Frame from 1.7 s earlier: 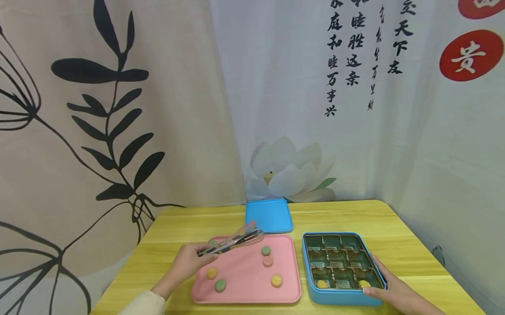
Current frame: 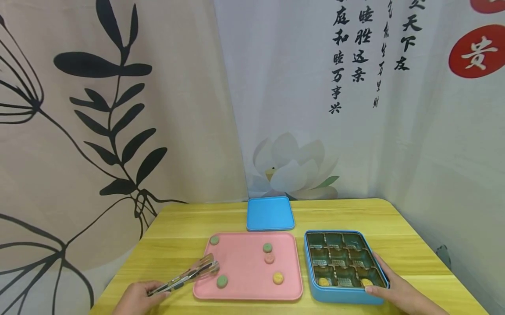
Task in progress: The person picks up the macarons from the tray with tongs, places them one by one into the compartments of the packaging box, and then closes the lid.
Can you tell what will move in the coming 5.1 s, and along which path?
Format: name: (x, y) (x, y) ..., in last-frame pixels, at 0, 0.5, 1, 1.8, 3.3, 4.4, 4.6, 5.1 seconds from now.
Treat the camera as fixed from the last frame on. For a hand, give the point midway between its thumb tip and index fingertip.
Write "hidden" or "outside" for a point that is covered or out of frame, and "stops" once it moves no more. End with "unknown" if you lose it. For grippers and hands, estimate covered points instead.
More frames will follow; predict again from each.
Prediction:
metal tongs: (185, 277) (188, 279) (188, 277) (207, 262) (270, 234) (296, 248) (295, 247) (291, 245)
yellow macaron: (214, 269) (214, 268) (214, 264) (232, 251) (292, 230) (320, 258) (320, 262) (320, 262)
left hand: (164, 290) (166, 293) (167, 291) (186, 276) (247, 240) (270, 256) stops

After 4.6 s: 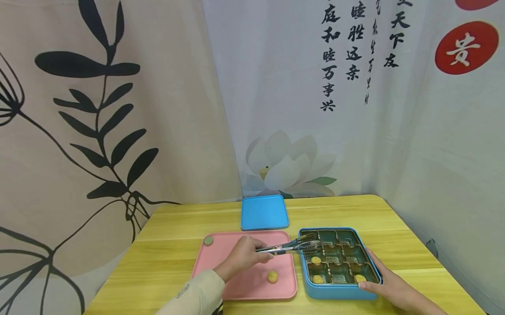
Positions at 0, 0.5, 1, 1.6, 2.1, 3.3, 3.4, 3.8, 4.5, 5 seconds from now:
metal tongs: (290, 246) (285, 244) (267, 240) (229, 240) (210, 251) (182, 279) (181, 283) (183, 289) stops
left hand: (264, 256) (261, 254) (244, 249) (208, 251) (188, 262) (158, 293) (158, 296) (158, 303) stops

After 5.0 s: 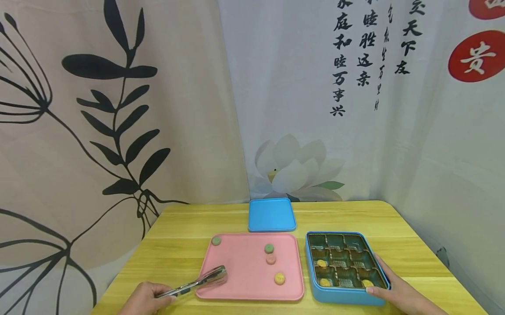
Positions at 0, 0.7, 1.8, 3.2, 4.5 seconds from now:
metal tongs: (194, 283) (201, 275) (241, 248) (306, 244) (307, 241)
green macaron: (222, 276) (227, 265) (266, 241) (330, 240) (341, 264)
left hand: (169, 298) (177, 290) (220, 258) (281, 253) (282, 252)

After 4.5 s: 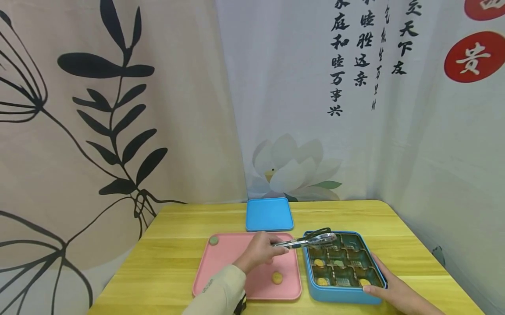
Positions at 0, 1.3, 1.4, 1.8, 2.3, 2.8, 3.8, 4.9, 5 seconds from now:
metal tongs: (305, 241) (270, 239) (268, 240) (256, 243) (249, 252) (245, 262) (248, 275) stops
left hand: (280, 251) (248, 248) (245, 248) (235, 253) (225, 260) (222, 271) (223, 283) stops

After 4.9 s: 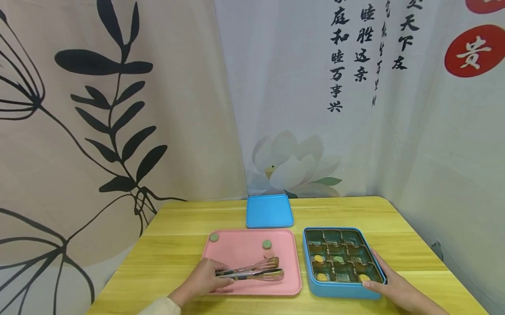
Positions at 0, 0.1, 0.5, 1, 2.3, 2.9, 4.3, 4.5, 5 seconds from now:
metal tongs: (250, 272) (250, 272) (249, 271) (249, 270) (248, 268) (249, 262) (314, 237) (325, 239) (332, 245)
yellow macaron: (278, 274) (278, 274) (278, 274) (277, 271) (275, 268) (275, 257) (339, 233) (351, 237) (357, 247)
left hand: (226, 280) (227, 280) (227, 279) (227, 279) (224, 278) (226, 271) (287, 247) (297, 248) (305, 252)

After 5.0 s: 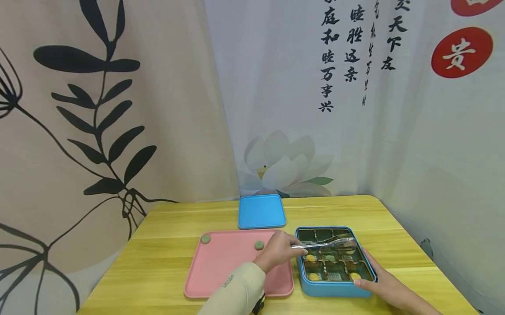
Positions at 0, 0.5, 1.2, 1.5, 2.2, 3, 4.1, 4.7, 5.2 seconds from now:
metal tongs: (324, 244) (318, 237) (295, 226) (282, 221) (252, 223) (235, 248) (234, 259) stops
yellow macaron: (348, 246) (347, 258) stops
left hand: (298, 253) (293, 244) (271, 236) (260, 231) (232, 233) (213, 257) (213, 269) stops

